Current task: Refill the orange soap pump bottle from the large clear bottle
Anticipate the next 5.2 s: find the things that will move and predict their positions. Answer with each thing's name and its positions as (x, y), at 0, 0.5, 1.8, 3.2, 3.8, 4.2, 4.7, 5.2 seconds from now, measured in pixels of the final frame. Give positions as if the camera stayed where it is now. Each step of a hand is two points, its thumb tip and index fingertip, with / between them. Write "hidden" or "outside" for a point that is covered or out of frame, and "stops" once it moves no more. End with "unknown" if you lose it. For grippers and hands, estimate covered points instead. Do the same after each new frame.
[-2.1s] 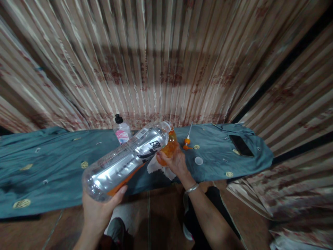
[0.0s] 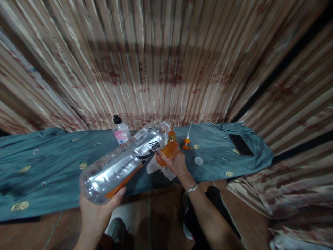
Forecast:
large clear bottle with silver label: (123, 163) (123, 164) (122, 166) (125, 168) (125, 169) stops
left hand: (126, 183)/(99, 167) (125, 183)/(97, 167) (125, 183)/(100, 170) (117, 188)/(98, 176) unknown

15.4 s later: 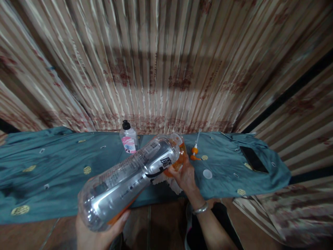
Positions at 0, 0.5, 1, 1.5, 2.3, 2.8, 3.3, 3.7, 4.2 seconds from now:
left hand: (125, 204)/(100, 190) (122, 206)/(101, 198) (125, 205)/(100, 195) (124, 204)/(99, 183) (125, 205)/(100, 185) stops

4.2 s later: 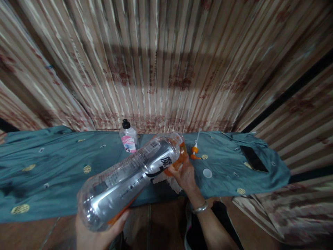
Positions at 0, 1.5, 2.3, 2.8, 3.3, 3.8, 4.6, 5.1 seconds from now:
left hand: (126, 204)/(101, 185) (126, 203)/(101, 185) (127, 204)/(103, 184) (126, 203)/(102, 183) (125, 203)/(102, 186) (126, 203)/(103, 183) (125, 204)/(101, 192) (126, 203)/(102, 183)

